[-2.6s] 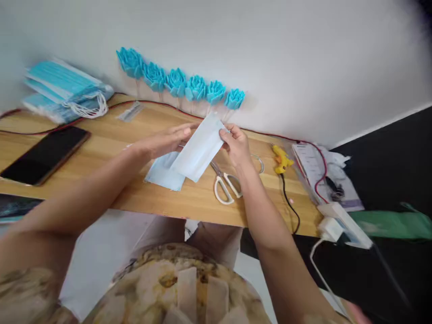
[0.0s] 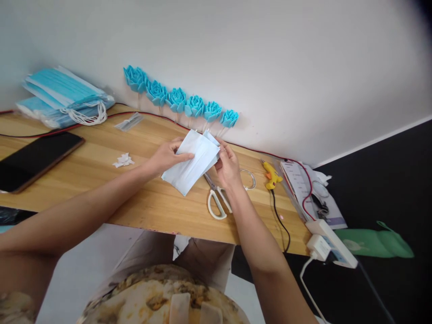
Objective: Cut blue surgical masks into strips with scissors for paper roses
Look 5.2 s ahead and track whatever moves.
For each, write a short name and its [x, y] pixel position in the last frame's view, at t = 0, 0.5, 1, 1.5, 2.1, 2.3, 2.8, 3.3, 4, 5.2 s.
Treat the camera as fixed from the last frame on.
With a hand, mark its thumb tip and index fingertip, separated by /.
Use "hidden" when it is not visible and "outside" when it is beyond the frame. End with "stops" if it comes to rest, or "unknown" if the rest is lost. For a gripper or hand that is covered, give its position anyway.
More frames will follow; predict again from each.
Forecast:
pale blue-white mask sheet: [190, 162] [196, 149] [194, 153] [183, 142] [178, 138] [177, 138] [178, 138] [189, 156] [189, 158] [197, 156]
light blue mask sheet: [201, 157] [198, 149] [196, 154] [189, 142] [182, 137] [182, 136] [180, 137] [189, 156] [190, 158] [199, 147]
left hand: [196, 155]/[192, 152] [196, 152]/[187, 132] [197, 159]/[191, 155] [187, 143]/[190, 140] [182, 138]/[187, 134] [180, 138]/[186, 134] [180, 137]/[184, 133] [194, 155]/[195, 154] [194, 156]/[194, 154] [197, 161]/[191, 160]
right hand: [219, 144]/[212, 140] [199, 157]/[202, 147] [195, 161]/[200, 150] [206, 156]/[204, 151] [201, 156]/[198, 159] [199, 159]/[198, 159] [202, 156]/[199, 158] [201, 155]/[201, 152] [208, 152]/[206, 158] [204, 155]/[205, 144]

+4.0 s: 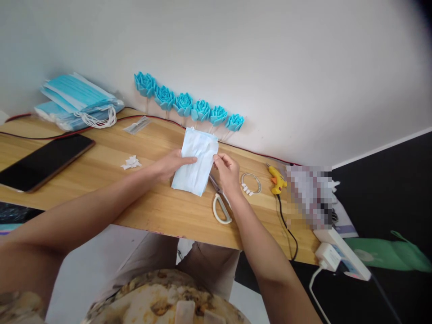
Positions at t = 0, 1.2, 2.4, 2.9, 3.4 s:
pale blue-white mask sheet: [196, 161] [203, 159] [199, 153] [200, 157] [193, 143]
light blue mask sheet: [198, 161] [206, 152] [201, 147] [203, 152] [195, 141]
left hand: [200, 159]/[201, 158] [203, 164]/[197, 163] [200, 156]/[195, 154] [201, 159]/[197, 158] [196, 145]/[199, 143]
right hand: [214, 155]/[212, 161] [211, 158]/[212, 148] [207, 159]/[209, 152] [208, 159]/[210, 161] [206, 160]/[207, 162]

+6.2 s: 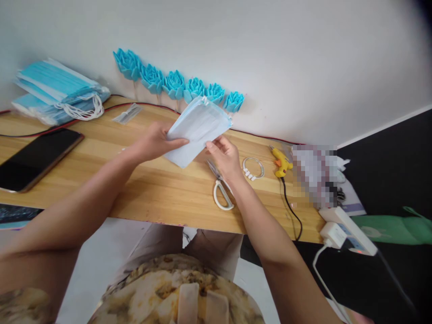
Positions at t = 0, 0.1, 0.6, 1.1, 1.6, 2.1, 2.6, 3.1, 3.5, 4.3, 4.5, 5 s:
pale blue-white mask sheet: [196, 132] [193, 132] [190, 142] [211, 147] [207, 145] [183, 157] [180, 161] stops
light blue mask sheet: [198, 129] [191, 127] [181, 132] [194, 134] [192, 134] [175, 151] [174, 155] hidden hidden hidden hidden hidden
left hand: [186, 142]/[179, 140] [177, 139]/[172, 137] [173, 135]/[176, 131] [187, 147]/[184, 140] [189, 146]/[186, 142] [177, 152]/[178, 136] [165, 148]/[167, 136] [183, 166]/[185, 150] [183, 173]/[185, 156] [132, 117]/[120, 114] [131, 118]/[123, 110] [127, 116]/[128, 110]
right hand: [205, 142]/[204, 140] [213, 136]/[209, 134] [217, 134]/[216, 126] [202, 147]/[198, 146] [201, 147]/[198, 149] [206, 141]/[204, 133] [205, 144]/[201, 139] [206, 145]/[201, 142] [205, 146]/[200, 144] [210, 150]/[203, 149] [214, 151]/[207, 150] [218, 149]/[211, 148]

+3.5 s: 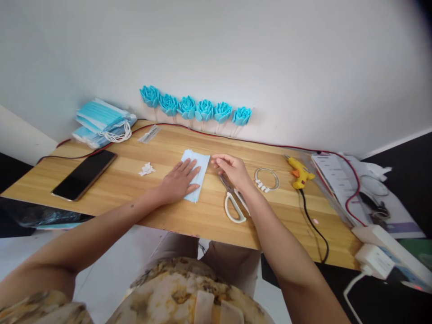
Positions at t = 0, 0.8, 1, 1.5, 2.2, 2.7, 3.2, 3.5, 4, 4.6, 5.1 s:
bundle of thin white strips: [149, 134] [149, 134] [151, 132] [153, 128] [222, 155] [230, 160] [230, 161] [222, 151] [223, 153] [220, 151] [222, 154]
left hand: [196, 184]/[198, 169] [153, 136]/[144, 135] [153, 137]/[146, 131] [149, 136]/[150, 130] [217, 169]/[213, 171] [226, 172]/[227, 174] [228, 176]/[225, 181] [219, 164]/[214, 172] [218, 166]/[218, 172] [216, 164]/[217, 168] [214, 168]/[216, 165]
right hand: [215, 159]/[211, 157] [220, 163]/[214, 162] [224, 164]/[218, 163] [228, 162]/[221, 161] [219, 160]/[215, 153] [230, 153]/[226, 161] [232, 155]/[226, 161] [237, 151]/[235, 149] [221, 162]/[219, 164] [226, 160]/[223, 165] [222, 162]/[219, 166]

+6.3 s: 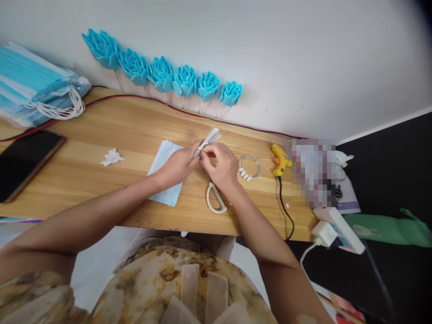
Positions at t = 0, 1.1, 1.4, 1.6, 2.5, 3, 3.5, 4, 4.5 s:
left hand: [201, 155]/[207, 144] [211, 154]/[200, 155] [209, 153]/[201, 154] [204, 156]/[205, 155] [210, 158]/[210, 143] [202, 156]/[203, 137] [202, 158]/[205, 140] [204, 156]/[208, 142] [211, 159]/[206, 163]
right hand: [204, 152]/[202, 156] [205, 150]/[205, 152] [205, 151]/[203, 148] [203, 152]/[201, 151] [216, 142]/[213, 148] [210, 147]/[207, 144] [211, 145]/[210, 148] [222, 140]/[220, 144] [213, 145]/[214, 132]

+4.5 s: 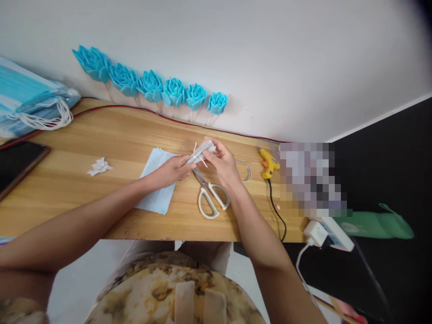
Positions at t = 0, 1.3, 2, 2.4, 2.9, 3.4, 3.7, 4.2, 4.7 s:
bundle of thin white strips: [200, 152] [206, 169] [204, 167] [202, 158] [201, 160] [185, 144] [186, 148] [190, 151] [205, 176]
left hand: [201, 164]/[197, 168] [199, 179]/[189, 184] [200, 179]/[187, 182] [198, 168]/[191, 176] [197, 171]/[193, 180] [182, 166]/[173, 171] [183, 170]/[172, 174] [188, 171]/[178, 176] [198, 177]/[189, 180]
right hand: [202, 150]/[204, 139] [201, 172]/[202, 169] [200, 171]/[194, 164] [198, 163]/[200, 166] [199, 161]/[199, 162] [211, 149]/[209, 152] [192, 160]/[188, 162] [195, 159]/[192, 164] [205, 150]/[203, 153]

